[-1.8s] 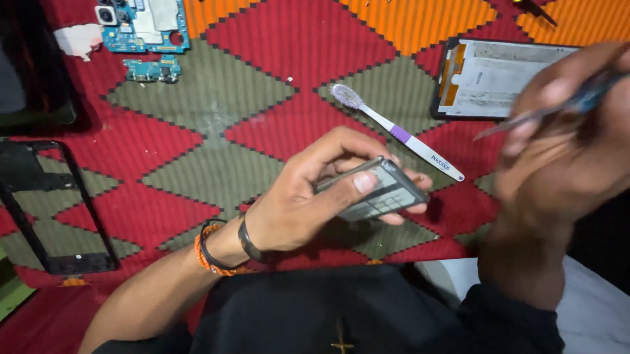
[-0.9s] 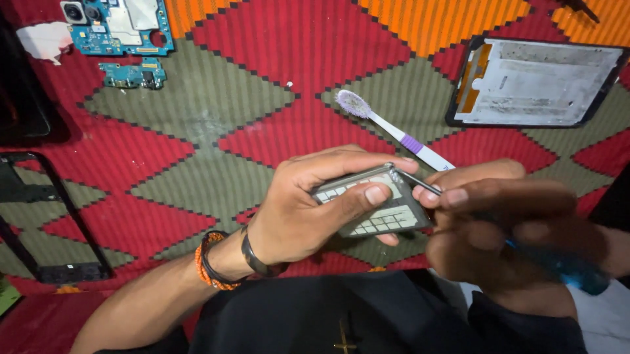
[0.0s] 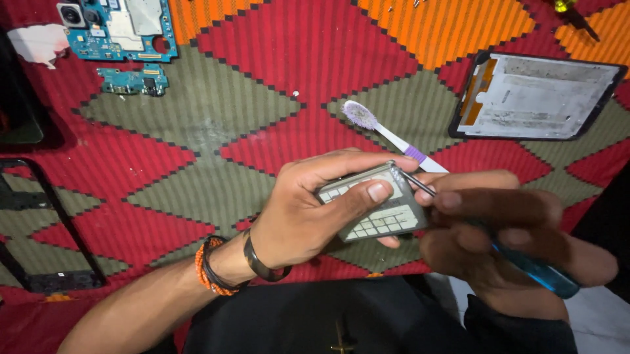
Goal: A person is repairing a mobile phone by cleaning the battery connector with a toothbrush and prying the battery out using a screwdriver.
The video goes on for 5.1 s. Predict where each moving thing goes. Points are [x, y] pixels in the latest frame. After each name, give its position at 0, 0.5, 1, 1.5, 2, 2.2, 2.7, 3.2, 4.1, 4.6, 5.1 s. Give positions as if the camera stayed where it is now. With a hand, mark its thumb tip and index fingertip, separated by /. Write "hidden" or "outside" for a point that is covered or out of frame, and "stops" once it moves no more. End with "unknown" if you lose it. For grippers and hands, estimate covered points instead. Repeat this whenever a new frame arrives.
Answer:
blue-handled screwdriver: [484, 233] [474, 224] [470, 207] [463, 199] [487, 222] [487, 228] [475, 235] [463, 229] [515, 226] [477, 225] [583, 207]
left hand: [387, 193]/[412, 165] [384, 188]/[411, 168] [381, 187]/[407, 172] [380, 187]/[403, 169] [388, 200]/[409, 176] [388, 197]/[407, 172] [388, 192]/[407, 170] [385, 188]/[401, 162] [383, 185]/[397, 162] [393, 209]/[384, 180] [394, 208]/[384, 180]
right hand: [472, 245]/[473, 205] [451, 243]/[511, 224] [491, 208]/[434, 187] [499, 197]/[437, 183] [489, 234]/[523, 224] [487, 239]/[493, 205] [490, 255]/[510, 245] [551, 256]/[440, 202] [566, 244]/[509, 206] [445, 178]/[418, 192] [597, 229]/[538, 191]

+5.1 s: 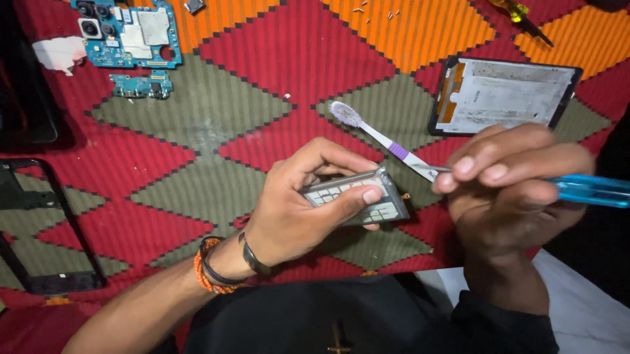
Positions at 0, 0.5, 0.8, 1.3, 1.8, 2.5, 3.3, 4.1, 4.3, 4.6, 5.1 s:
silver phone battery: [356, 199] [356, 199] [356, 200] [357, 201] [357, 201] [358, 202] [357, 199] [343, 179] [349, 186] [362, 189] [348, 170]
blue-handled screwdriver: [532, 183] [509, 178] [495, 180] [489, 162] [501, 172] [500, 169] [516, 174] [413, 166] [425, 165] [431, 163] [430, 163]
left hand: [375, 196]/[367, 173] [376, 198]/[367, 177] [377, 199]/[366, 179] [379, 201]/[370, 180] [379, 203]/[372, 179] [381, 204]/[375, 180] [380, 202]/[374, 178] [364, 184]/[356, 174] [373, 204]/[376, 180] [366, 212]/[379, 180] [362, 185]/[318, 117]
right hand: [540, 198]/[498, 174] [520, 192]/[486, 174] [498, 190]/[461, 178] [509, 160]/[465, 162] [522, 176]/[474, 174] [527, 170]/[479, 168] [538, 174]/[488, 174] [389, 158]/[401, 149] [403, 172]/[403, 158] [406, 169]/[402, 157] [406, 178]/[405, 160]

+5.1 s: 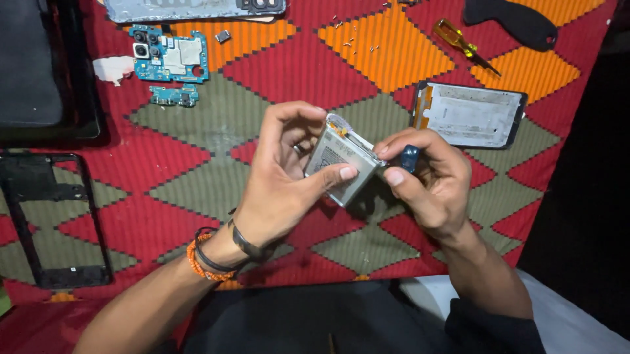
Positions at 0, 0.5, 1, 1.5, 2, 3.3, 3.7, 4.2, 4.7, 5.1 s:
silver phone battery: [343, 163] [341, 168] [344, 175] [342, 175] [309, 135] [315, 139] [317, 142] stops
blue-handled screwdriver: [408, 158] [412, 154] [412, 165] [406, 175] [383, 240] [422, 152] [428, 161] [445, 159] [451, 144] [451, 143]
left hand: [353, 171]/[318, 119] [353, 170]/[333, 137] [348, 168]/[341, 142] [342, 162]/[343, 140] [300, 118]/[308, 100] [317, 124]/[306, 100] [321, 127]/[309, 103] stops
right hand: [390, 170]/[388, 157] [385, 154]/[393, 153] [388, 162]/[393, 160] [381, 174]/[386, 171] [368, 256]/[362, 232] [395, 156]/[394, 152] [387, 160]/[399, 159] [377, 163]/[411, 172] [424, 138]/[423, 147] [422, 136]/[422, 139]

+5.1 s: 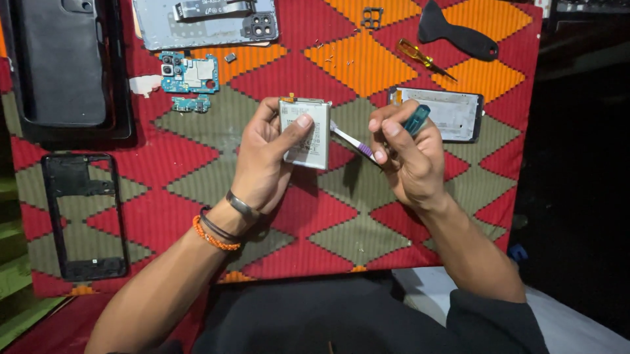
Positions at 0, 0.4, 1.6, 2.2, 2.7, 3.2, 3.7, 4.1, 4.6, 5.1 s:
silver phone battery: [304, 134] [304, 133] [303, 134] [305, 134] [302, 135] [302, 143] [327, 152] [333, 146] stops
blue-handled screwdriver: [411, 125] [413, 126] [435, 118] [518, 91] [492, 106] [463, 123] [433, 141] [426, 142] [424, 142] [425, 153]
left hand: [308, 120]/[297, 104] [307, 118]/[297, 104] [306, 120]/[293, 103] [306, 121]/[295, 113] [303, 121]/[293, 115] [311, 130]/[312, 116] [342, 147]/[338, 137] [349, 146]/[341, 134] [348, 145]/[341, 133] [351, 152]/[341, 136]
right hand: [388, 121]/[389, 125] [382, 127]/[390, 127] [388, 125]/[406, 122] [496, 75]/[492, 73] unknown

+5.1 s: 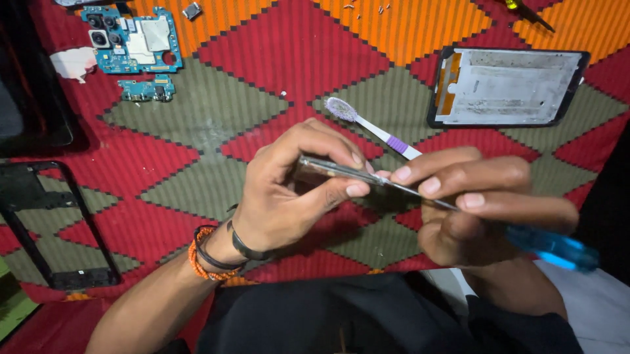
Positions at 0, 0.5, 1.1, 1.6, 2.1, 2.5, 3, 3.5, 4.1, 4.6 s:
silver phone battery: [338, 172] [337, 190] [336, 176] [337, 177] [338, 177] [338, 180] [340, 180] [341, 202] [339, 197] [337, 188]
blue-handled screwdriver: [487, 222] [487, 244] [483, 197] [474, 215] [457, 220] [460, 225] [498, 214] [479, 200] [459, 195] [444, 180]
left hand: [365, 187]/[350, 163] [367, 206]/[346, 184] [365, 199]/[346, 172] [367, 198]/[345, 172] [361, 186]/[341, 165] [361, 185]/[344, 164] [361, 186]/[343, 164] [350, 205]/[350, 195] [351, 216]/[365, 206] [358, 202]/[368, 203]
right hand: [449, 226]/[484, 204] [459, 238]/[465, 220] [449, 193]/[459, 185] [447, 205]/[464, 197] [426, 209]/[462, 213] [433, 225]/[461, 218] [480, 217]/[498, 197] [402, 207]/[438, 224] [396, 211]/[441, 233] [400, 207]/[435, 208]

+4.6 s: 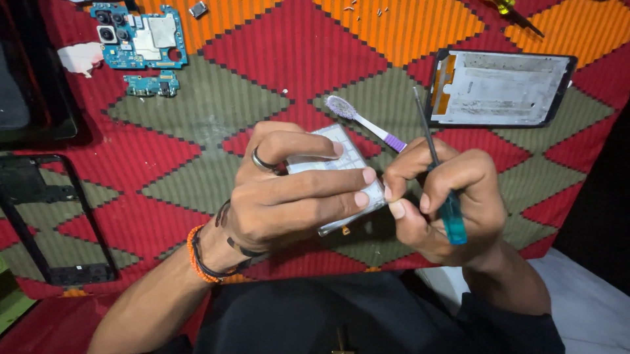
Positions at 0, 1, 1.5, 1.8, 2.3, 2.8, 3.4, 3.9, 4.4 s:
silver phone battery: [337, 180] [331, 168] [341, 166] [343, 170] [338, 166] [339, 172] [339, 171] [329, 164] [331, 169]
blue-handled screwdriver: [439, 172] [499, 153] [488, 204] [488, 210] [478, 175] [478, 173] [511, 168] [433, 188] [411, 197]
left hand: [357, 193]/[367, 194] [353, 173]/[336, 150] [366, 180]/[350, 159] [368, 180]/[351, 161] [362, 181]/[344, 157] [367, 188]/[347, 168] [362, 178]/[342, 156] [354, 158]/[332, 142] [358, 164]/[334, 146]
right hand: [397, 199]/[431, 199] [496, 174]/[481, 139] [452, 200]/[454, 185] [445, 200]/[453, 188] [437, 168]/[439, 165] [442, 167]/[455, 163] [485, 160]/[469, 159] [374, 151]/[386, 141] [372, 155]/[387, 146]

